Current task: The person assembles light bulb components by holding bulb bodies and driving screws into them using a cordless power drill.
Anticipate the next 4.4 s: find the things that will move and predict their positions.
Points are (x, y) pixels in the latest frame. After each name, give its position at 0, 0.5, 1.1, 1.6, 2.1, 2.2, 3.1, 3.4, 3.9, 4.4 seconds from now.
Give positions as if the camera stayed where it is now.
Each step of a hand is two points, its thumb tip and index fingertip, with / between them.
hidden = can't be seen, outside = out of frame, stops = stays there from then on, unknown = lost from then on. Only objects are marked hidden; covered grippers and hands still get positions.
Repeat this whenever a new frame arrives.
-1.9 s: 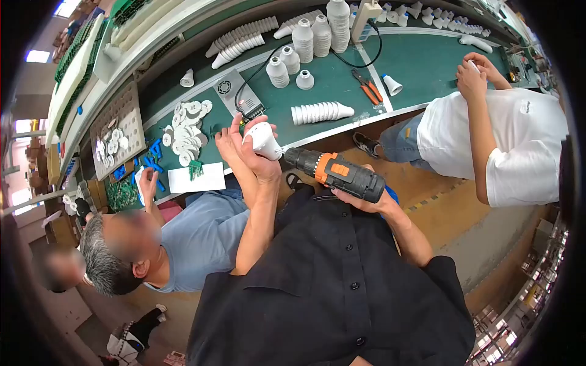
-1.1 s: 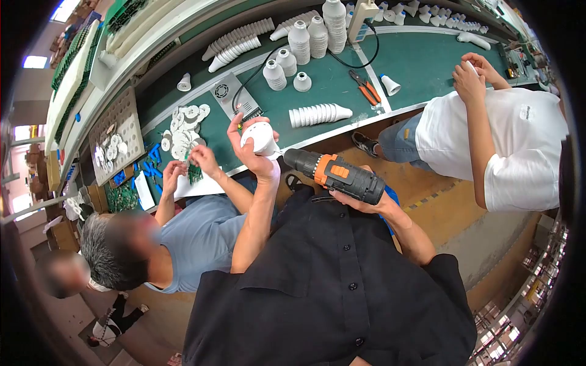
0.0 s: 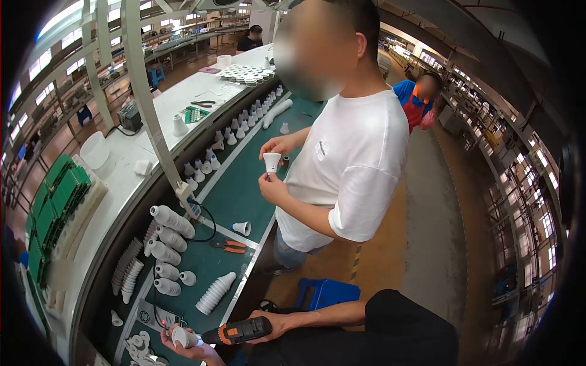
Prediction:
orange and black cordless drill: (238, 332) (245, 329) (241, 327) (239, 328) (249, 324) (248, 323) (261, 315) (258, 311) (253, 316) (255, 319)
white plastic bulb body: (185, 338) (185, 332) (184, 335) (184, 332) (179, 331) (179, 330) (193, 277) (186, 277) stops
white plastic bulb body: hidden hidden hidden hidden hidden hidden hidden hidden (209, 310) (197, 308)
left hand: (174, 341)/(161, 328) (176, 341)/(163, 329) (174, 337)/(163, 327) (174, 335)/(162, 322) (165, 334)/(158, 321) (166, 332)/(159, 320) (193, 279)/(188, 266) (191, 296)/(189, 298) (205, 310)/(208, 309) (199, 313)/(195, 314)
right hand: (250, 344)/(247, 340) (259, 343)/(251, 337) (247, 339)/(242, 335) (246, 340)/(241, 335) (254, 335)/(249, 331) (253, 335)/(248, 330) (265, 326)/(262, 320) (261, 322)/(258, 317) (257, 328)/(255, 324) (261, 333)/(255, 328)

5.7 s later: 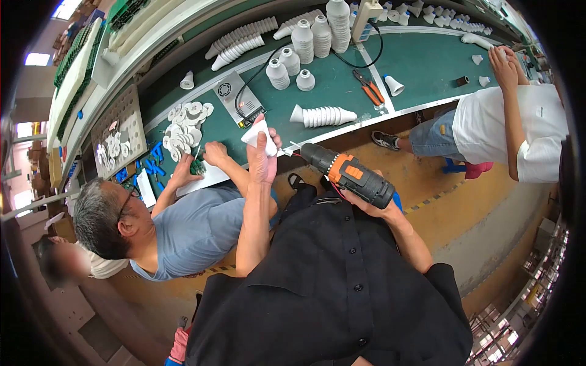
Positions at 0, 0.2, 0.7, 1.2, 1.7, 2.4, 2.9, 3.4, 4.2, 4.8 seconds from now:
orange and black cordless drill: (353, 176) (354, 175) (348, 174) (353, 173) (342, 174) (340, 172) (338, 172) stops
white plastic bulb body: (259, 138) (259, 135) (258, 128) (255, 125) (260, 126) (260, 126) (259, 127) (260, 128) (263, 128) (269, 131)
left hand: (260, 134)/(264, 117) (259, 137)/(259, 114) (263, 116)/(255, 100) (227, 119)/(255, 101) (245, 126)/(258, 104) (235, 123)/(257, 105) (235, 125)/(256, 106) (236, 127)/(257, 107) (239, 126)/(260, 108) (245, 129)/(266, 112)
right hand: (344, 193)/(345, 185) (344, 191)/(344, 183) (350, 195)/(354, 185) (342, 190)/(346, 181) (334, 193)/(336, 181) (331, 189)/(333, 181) stops

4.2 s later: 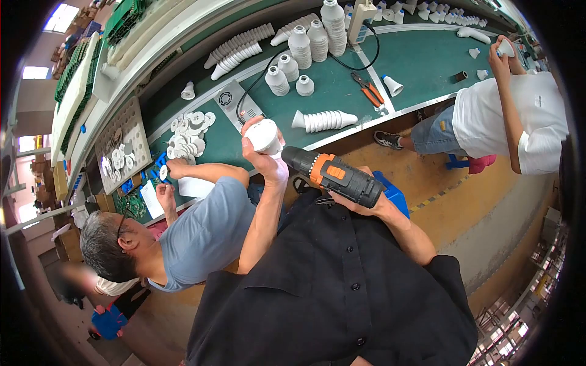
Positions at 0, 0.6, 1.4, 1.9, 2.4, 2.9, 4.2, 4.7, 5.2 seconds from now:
orange and black cordless drill: (337, 176) (336, 176) (364, 167) (368, 162) (377, 161) (373, 160) (338, 177) (335, 176) (336, 173)
white plastic bulb body: (265, 137) (270, 140) (269, 119) (313, 74) (308, 79) (304, 83) stops
white plastic bulb body: (299, 120) (299, 120) (299, 120) (299, 120) (299, 120) (293, 120) (262, 151) (259, 149) (261, 144)
left hand: (241, 136)/(261, 118) (247, 139)/(267, 121) (248, 109)/(272, 98) (328, 82)/(311, 63) (324, 83)/(317, 70) (288, 122)/(282, 119) (255, 139)/(244, 128) (264, 138)/(251, 129) (268, 136)/(258, 129)
right hand: (331, 194)/(332, 184) (332, 194)/(334, 186) (357, 182)/(359, 176) (365, 177)/(368, 170) (371, 174)/(374, 168) (362, 178)/(361, 170) (334, 195)/(336, 188) (333, 193)/(332, 187) (334, 193)/(330, 184)

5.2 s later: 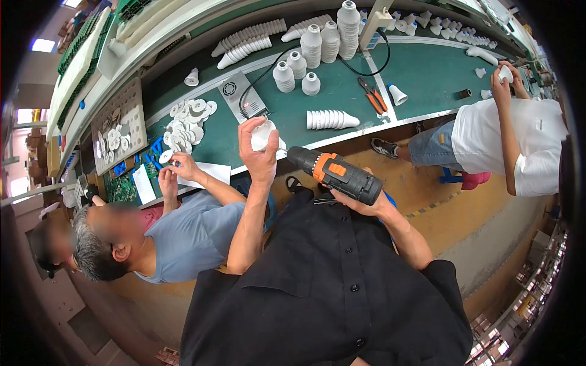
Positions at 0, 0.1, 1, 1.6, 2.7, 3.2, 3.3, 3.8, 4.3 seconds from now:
orange and black cordless drill: (339, 174) (338, 174) (338, 172) (339, 170) (339, 167) (353, 172) (357, 170) (367, 171) (376, 169)
white plastic bulb body: (266, 137) (267, 137) (270, 135) (275, 133) (280, 127) (277, 126) (279, 125) (296, 89) (306, 72)
left hand: (274, 130)/(264, 122) (275, 129)/(264, 121) (280, 128)/(267, 120) (289, 130)/(273, 120) (295, 125)/(279, 114) (280, 115)/(268, 108) (280, 115)/(268, 108) (307, 100)/(295, 82) (317, 78)/(319, 74)
right hand: (335, 194)/(332, 184) (335, 193)/(332, 184) (335, 191)/(333, 183) (335, 191)/(333, 180) (337, 187)/(337, 178) (350, 189)/(352, 182) (353, 188)/(353, 180) (362, 188)/(361, 180) (370, 181)/(372, 175)

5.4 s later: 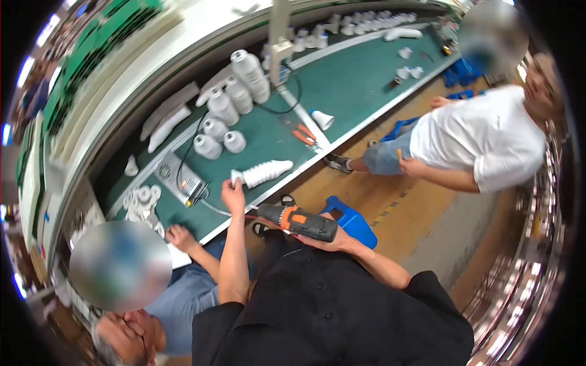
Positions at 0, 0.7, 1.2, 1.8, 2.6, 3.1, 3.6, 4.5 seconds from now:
orange and black cordless drill: (300, 221) (297, 224) (291, 239) (283, 245) (284, 217) (269, 223) (267, 231) (276, 214)
white plastic bulb body: (238, 178) (210, 215) (214, 234) (215, 229) (203, 220) (196, 220) (200, 220) (215, 199)
left hand: (237, 179)/(233, 182) (202, 218)/(195, 211) (192, 231)/(201, 221) (196, 228)/(193, 211) (191, 225)/(191, 216) (187, 227)/(183, 220) (182, 224)/(184, 210) (203, 198)/(203, 188)
right hand: (298, 241)/(298, 232) (295, 248)/(293, 234) (287, 255)/(286, 249) (287, 262)/(285, 250) (288, 238)/(290, 237) (276, 243)/(274, 237) (269, 249)/(266, 243) (280, 231)/(278, 225)

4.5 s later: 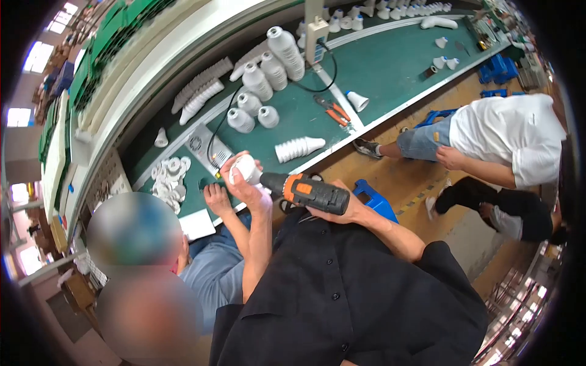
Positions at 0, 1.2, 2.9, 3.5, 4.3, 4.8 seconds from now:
orange and black cordless drill: (306, 190) (340, 191) (384, 181) (361, 182) (336, 188) (331, 186)
white plastic bulb body: (246, 171) (251, 135) stops
stack of nested white bulb bodies: (299, 148) (299, 148) (334, 129) stops
left hand: (234, 169)/(235, 160) (268, 123)/(252, 124) (329, 130)/(317, 124) (278, 195)/(277, 190) (199, 152)/(187, 162) (202, 159)/(203, 160)
right hand: (308, 208)/(307, 202) (338, 206)/(338, 199) (368, 182)/(366, 184) (346, 187)/(345, 192) (327, 201)/(326, 198) (323, 199)/(322, 197)

